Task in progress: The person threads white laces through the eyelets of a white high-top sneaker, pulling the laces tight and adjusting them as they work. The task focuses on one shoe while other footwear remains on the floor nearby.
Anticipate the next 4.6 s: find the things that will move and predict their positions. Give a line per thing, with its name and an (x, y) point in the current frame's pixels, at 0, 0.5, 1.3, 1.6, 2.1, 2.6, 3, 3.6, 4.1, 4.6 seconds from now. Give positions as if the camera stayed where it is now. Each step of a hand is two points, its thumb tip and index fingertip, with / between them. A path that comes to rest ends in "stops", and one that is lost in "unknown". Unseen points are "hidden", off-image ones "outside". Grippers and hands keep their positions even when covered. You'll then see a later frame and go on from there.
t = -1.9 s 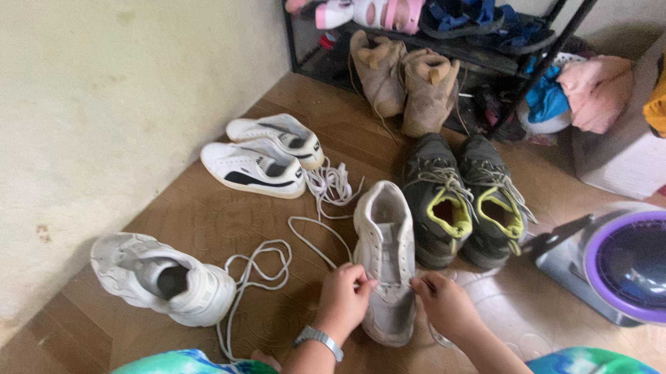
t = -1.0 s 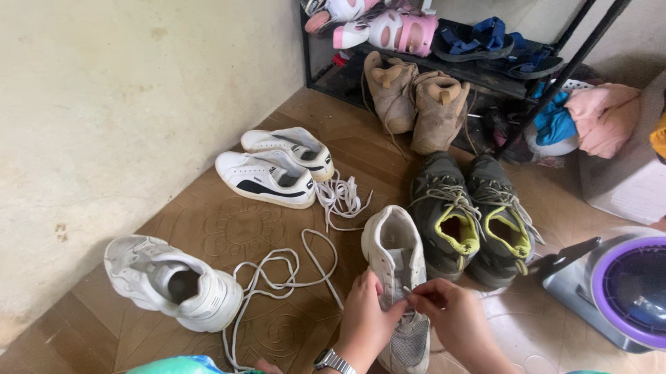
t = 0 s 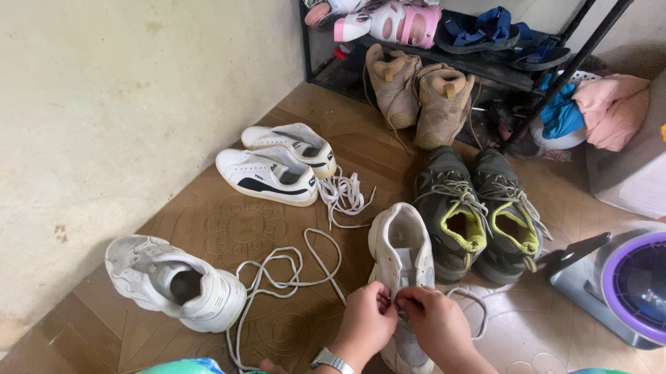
dirty white sneaker: (403, 280) (402, 282) (391, 289) (396, 287) (404, 291) (407, 290) (404, 291) (402, 292) (397, 294) (394, 293)
white shoelace: (404, 308) (401, 309) (400, 310) (377, 300) (408, 314) (397, 306) (386, 301) (375, 292) (380, 306) (379, 292)
left hand: (394, 304)/(390, 300) (384, 290)/(377, 297) (373, 284)/(367, 281) (337, 272)/(338, 277) (385, 301)/(376, 257) (377, 288)/(368, 290) (341, 259)/(328, 243) (313, 257)/(313, 257) (377, 350)/(363, 352) (361, 277)/(365, 279)
right hand: (402, 300)/(399, 294) (385, 336)/(439, 271) (391, 277)/(435, 261) (400, 283)/(426, 267) (406, 285)/(418, 274) (435, 282)/(435, 274) (430, 282)/(429, 271) (436, 293)/(428, 272) (417, 273)/(447, 267) (409, 318)/(412, 333)

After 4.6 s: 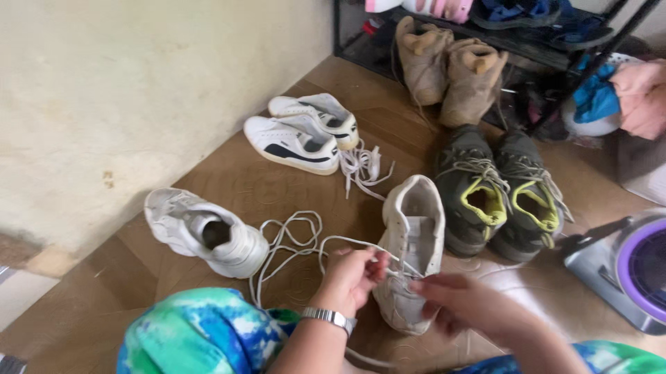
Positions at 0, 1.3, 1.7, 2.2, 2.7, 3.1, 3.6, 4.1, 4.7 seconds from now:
white shoelace: (390, 260) (418, 242) (405, 240) (408, 245) (422, 259) (425, 272) (423, 275) (426, 271) (435, 273)
left hand: (374, 246)/(377, 248) (429, 229)/(415, 246) (382, 204)/(370, 211) (404, 238)/(399, 241) (415, 262)/(415, 259) (419, 266)/(421, 269) (420, 270)/(422, 270) (424, 268)/(425, 270) (435, 290)/(433, 257)
right hand: (418, 284)/(419, 298) (438, 250)/(444, 248) (428, 233)/(422, 226) (429, 245)/(434, 252) (419, 281)/(426, 275) (430, 284)/(424, 276) (429, 284)/(425, 276) (428, 285)/(425, 277) (456, 276)/(450, 275)

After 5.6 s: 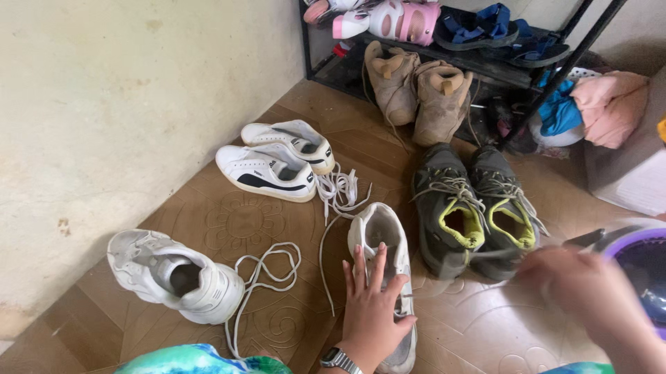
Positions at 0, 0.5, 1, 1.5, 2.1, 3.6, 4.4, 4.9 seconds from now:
dirty white sneaker: (384, 283) (386, 282) (385, 285) (385, 286) (391, 284) (407, 280) (403, 274) (404, 273)
white shoelace: (427, 286) (417, 297) (404, 296) (390, 303) (391, 299) (420, 295) (403, 299) (404, 297)
left hand: (414, 320)/(404, 282) (415, 337)/(406, 279) (355, 264)/(350, 235) (366, 292)/(375, 263) (360, 286)/(356, 292) (406, 280)/(389, 275) (393, 286)/(392, 281) (397, 290)/(394, 281)
right hand: (550, 277)/(525, 265) (450, 291)/(435, 284) (443, 289)/(446, 249) (415, 297)/(417, 300) (428, 292)/(420, 303) (435, 281)/(429, 246) (407, 287)/(404, 283) (407, 292)/(400, 279)

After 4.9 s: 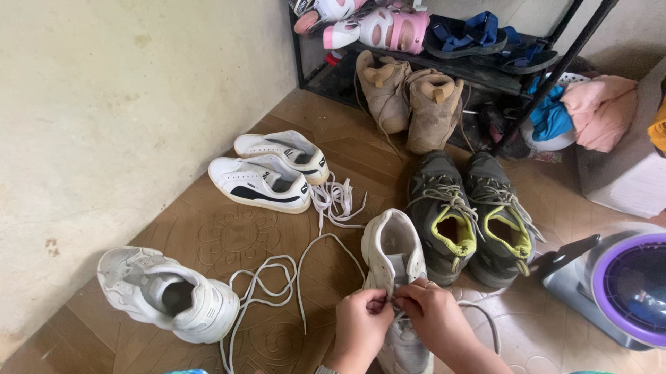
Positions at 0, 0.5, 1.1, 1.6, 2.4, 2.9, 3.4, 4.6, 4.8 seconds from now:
dirty white sneaker: (396, 285) (396, 284) (392, 283) (392, 290) (401, 297) (399, 297) (400, 294) (375, 333) (375, 333)
white shoelace: (398, 310) (396, 314) (390, 308) (381, 288) (386, 300) (387, 307) (384, 304) (422, 247) (415, 280)
left hand: (391, 303)/(387, 293) (389, 303)/(385, 296) (386, 290)/(380, 295) (331, 268)/(335, 285) (351, 276)/(350, 283) (372, 317)/(372, 283) (361, 317)/(369, 298) (431, 226)/(401, 214) (427, 245)/(428, 227)
right hand: (401, 304)/(393, 291) (399, 302)/(391, 292) (389, 297)/(391, 275) (393, 273)/(401, 286) (395, 287)/(407, 287) (393, 286)/(408, 294) (394, 279)/(410, 288) (437, 281)/(447, 282) (427, 281)/(425, 285)

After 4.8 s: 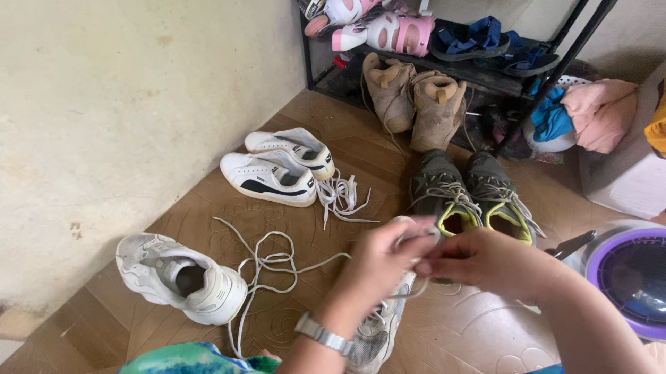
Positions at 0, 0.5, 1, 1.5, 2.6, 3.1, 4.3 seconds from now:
dirty white sneaker: (387, 303) (387, 303) (387, 303) (378, 291) (381, 280) (378, 280) (384, 281)
white shoelace: (416, 270) (362, 273) (377, 285) (376, 290) (398, 304) (399, 308) (398, 314)
left hand: (428, 236)/(429, 221) (348, 249)/(339, 245) (392, 277)/(390, 274) (380, 278)/(379, 276) (388, 296)/(393, 296) (394, 299)/(396, 299) (397, 298)/(393, 287)
right hand: (427, 271)/(426, 276) (397, 262)/(401, 260) (396, 270)/(390, 266) (385, 300)/(410, 296) (408, 293)/(402, 294) (407, 298)/(402, 296) (399, 313)/(407, 305)

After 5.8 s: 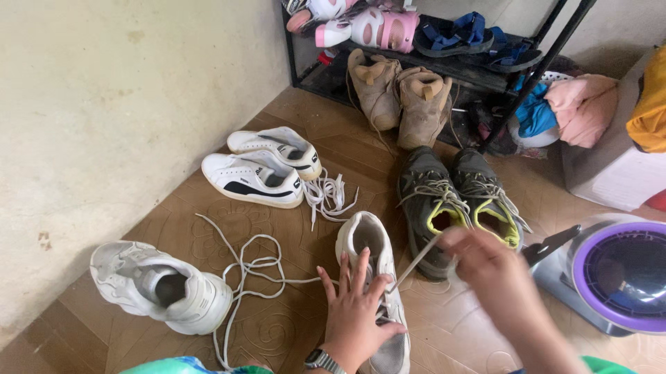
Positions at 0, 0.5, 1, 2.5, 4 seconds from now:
white shoelace: (404, 274) (428, 283) (395, 298) (383, 314) (375, 311)
left hand: (405, 334)/(387, 281) (399, 330)/(389, 281) (370, 289)/(344, 239) (379, 296)/(360, 277) (364, 294)/(362, 294)
right hand: (461, 249)/(447, 244) (394, 300)/(397, 282) (425, 296)/(430, 291) (391, 293)/(398, 288) (375, 290)/(378, 283)

